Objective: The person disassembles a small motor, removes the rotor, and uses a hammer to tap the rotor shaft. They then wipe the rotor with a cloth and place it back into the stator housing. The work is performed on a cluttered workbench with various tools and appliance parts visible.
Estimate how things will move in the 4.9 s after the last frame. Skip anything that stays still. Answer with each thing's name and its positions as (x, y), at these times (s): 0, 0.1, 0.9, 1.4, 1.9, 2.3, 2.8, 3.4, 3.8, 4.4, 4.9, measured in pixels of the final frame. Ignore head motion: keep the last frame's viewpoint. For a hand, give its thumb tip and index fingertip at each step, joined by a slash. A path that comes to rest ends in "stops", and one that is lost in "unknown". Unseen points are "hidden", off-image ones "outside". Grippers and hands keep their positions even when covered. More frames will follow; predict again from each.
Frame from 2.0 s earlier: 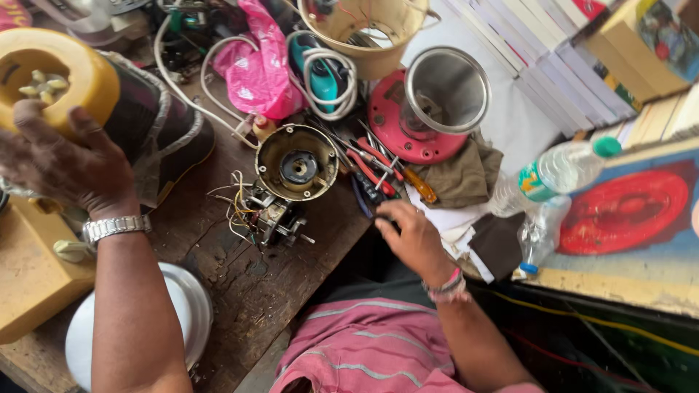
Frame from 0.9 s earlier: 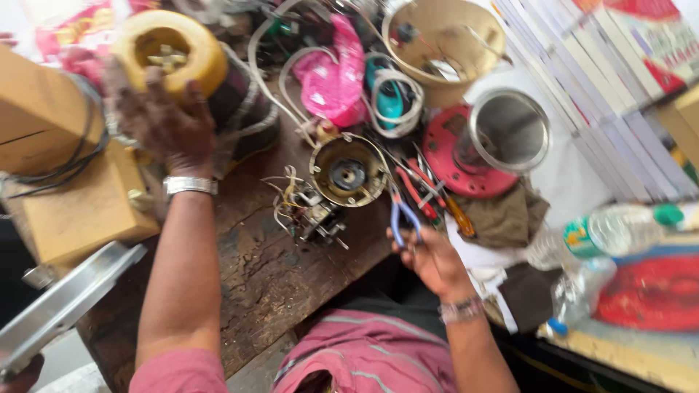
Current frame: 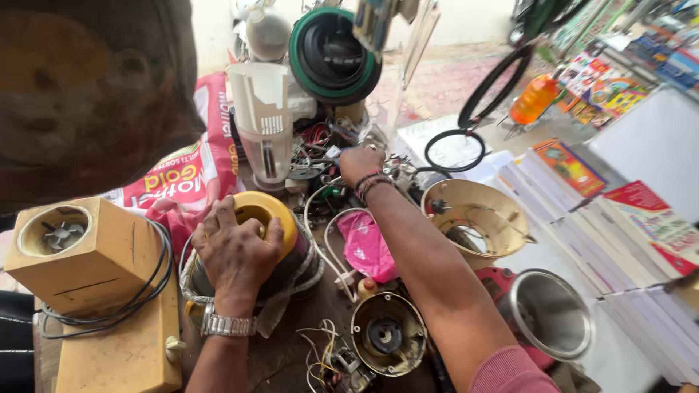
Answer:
blue-handled pliers: hidden hidden hidden (329, 162) (359, 207) (422, 328) outside (446, 387) (438, 359) stops
metal T-handle socket wrench: hidden hidden hidden hidden (335, 180) (376, 264) outside outside outside outside outside
small electric motor with wires: (349, 371) (349, 371) (349, 371) (349, 371) (349, 371) (349, 371) (349, 371) (349, 371) (349, 371) (349, 371) outside
left hand: (277, 221)/(257, 231) (277, 220)/(257, 230) (275, 220)/(251, 228) (276, 222)/(251, 230) (275, 224)/(253, 230) (273, 221)/(248, 228) (364, 357)/(352, 320) outside outside outside outside/(365, 384)
right hand: (345, 161)/(347, 159) (330, 169)/(337, 161) (319, 157)/(325, 159) (338, 175)/(337, 178) (373, 217)/(362, 215) (440, 356)/(434, 347) outside outside outside outside outside

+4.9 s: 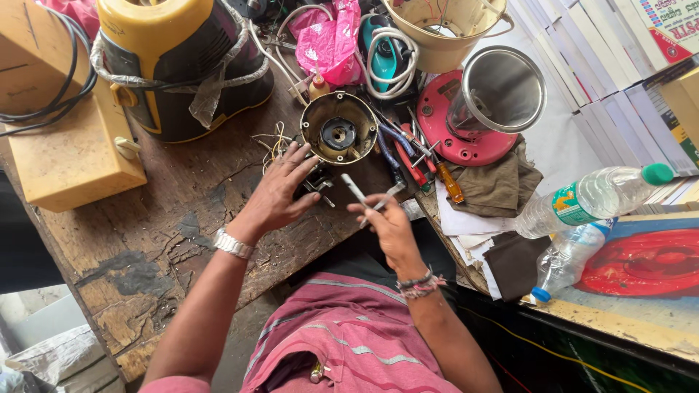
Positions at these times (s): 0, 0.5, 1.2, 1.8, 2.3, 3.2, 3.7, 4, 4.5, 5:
metal T-handle socket wrench: (359, 194) (340, 193) (332, 191) (330, 186) (328, 182) (333, 191) (335, 190) (325, 184) (289, 165) (305, 169)
small electric motor with wires: (308, 178) (308, 181) (303, 179) (300, 172) (297, 170) (296, 171) (299, 173) (294, 172) (278, 164) (287, 168)
left hand: (318, 197)/(315, 153) (325, 193)/(315, 164) (318, 189)/(307, 158) (313, 170)/(308, 157) (309, 166)/(307, 154) (311, 162)/(307, 154) (313, 162)/(309, 154) (304, 153)/(304, 147) (268, 133)/(281, 134) (289, 137)/(296, 135)
right hand: (369, 211)/(367, 201) (353, 196)/(347, 191) (344, 198)/(340, 194) (334, 190)/(336, 187) (330, 190)/(333, 185) (332, 203)/(352, 166) (339, 210)/(337, 196) (327, 199)/(326, 178) (319, 189)/(327, 177) (313, 177)/(302, 173)

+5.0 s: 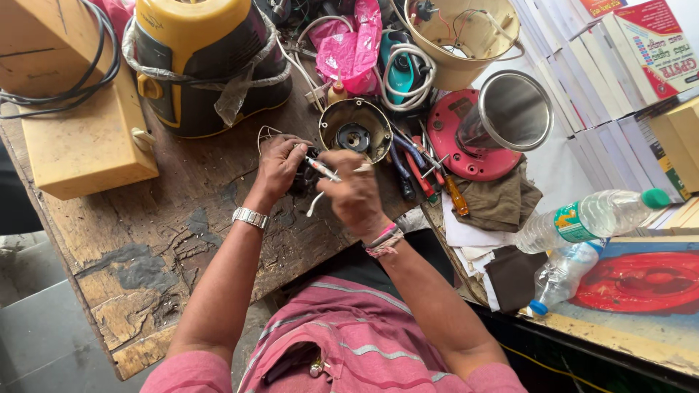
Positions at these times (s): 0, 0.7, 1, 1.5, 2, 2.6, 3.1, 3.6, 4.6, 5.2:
right hand: (331, 180)/(322, 175) (350, 177)/(349, 153) (330, 165)/(330, 148) (332, 174)/(347, 143) (351, 174)/(356, 178) (349, 179)/(350, 150) (331, 187)/(324, 171) (331, 178)/(323, 175) (316, 194)/(331, 160) (347, 173)/(342, 166)

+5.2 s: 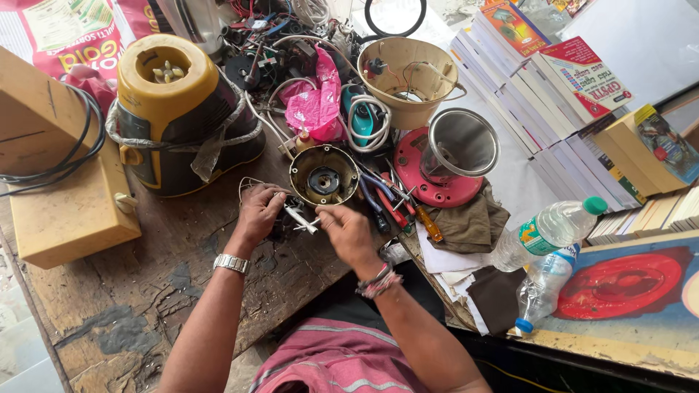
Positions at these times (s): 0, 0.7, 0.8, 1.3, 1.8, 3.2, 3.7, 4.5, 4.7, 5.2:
metal T-handle socket wrench: (303, 221) (296, 211) (297, 213) (289, 209) (328, 214) (293, 209) (296, 201) (293, 201) (294, 200) (296, 240)
small electric motor with wires: (282, 216) (280, 214) (278, 216) (277, 213) (275, 210) (276, 205) (276, 203) (277, 202) (278, 201) (264, 236)
left hand: (289, 188)/(293, 188) (287, 186)/(292, 185) (286, 185)/(292, 184) (278, 181)/(288, 183) (271, 175)/(281, 183) (271, 172)/(283, 178) (268, 168)/(281, 174) (268, 168)/(283, 180) (270, 166)/(284, 176) (243, 235)/(247, 218)
right hand: (321, 215)/(316, 209) (292, 231)/(289, 215) (301, 226)/(282, 206) (299, 218)/(287, 209) (335, 215)/(335, 211) (298, 227)/(301, 219) (302, 223)/(306, 209) (300, 220)/(304, 207) (302, 218)/(306, 205) (306, 251)/(296, 245)

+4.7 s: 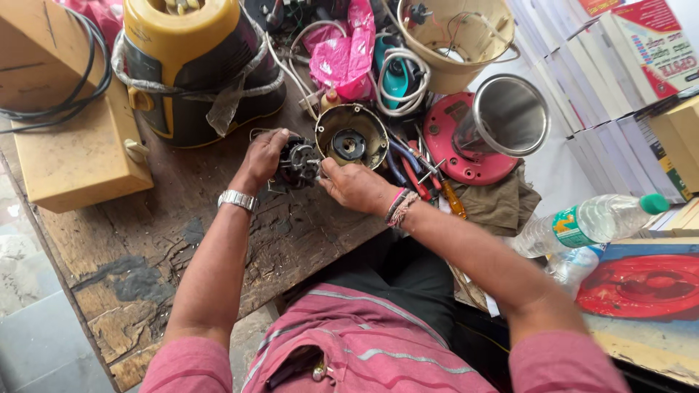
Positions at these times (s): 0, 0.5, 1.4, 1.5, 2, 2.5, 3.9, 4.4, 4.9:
metal T-handle socket wrench: (315, 163) (315, 205) (319, 219) (318, 216) (313, 200) (311, 197) (320, 207) stops
small electric motor with wires: (298, 162) (281, 197) (285, 204) (286, 204) (284, 202) (278, 198) (286, 202) stops
left hand: (291, 123)/(305, 135) (260, 194)/(264, 177) (304, 217)/(304, 201) (305, 217)/(305, 199) (299, 207)/(295, 187) (296, 199)/(290, 187) (304, 206)/(297, 191) stops
right hand: (322, 182)/(327, 169) (324, 217)/(314, 210) (338, 221)/(365, 192) (327, 225)/(343, 200) (316, 208)/(318, 193) (428, 206)/(431, 199) (335, 181)/(328, 188) (331, 172)/(327, 177) (316, 210)/(312, 196)

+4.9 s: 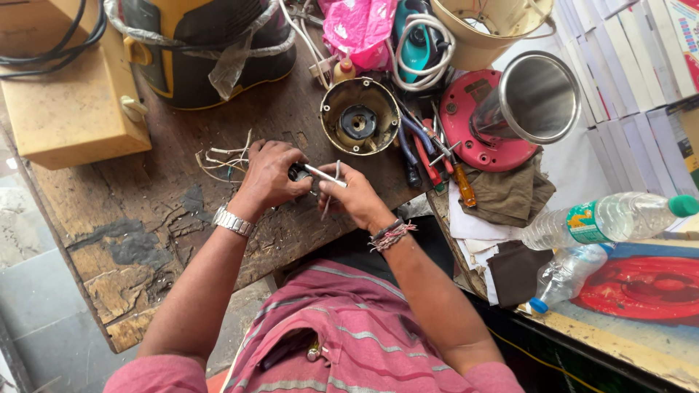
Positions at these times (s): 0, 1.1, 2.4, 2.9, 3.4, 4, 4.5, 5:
right hand: (320, 185)/(317, 170) (322, 185)/(320, 159) (330, 190)/(320, 181) (332, 195)/(323, 182) (327, 189)/(330, 160) (318, 200)/(326, 177) (341, 199)/(364, 171) (330, 191)/(326, 189)

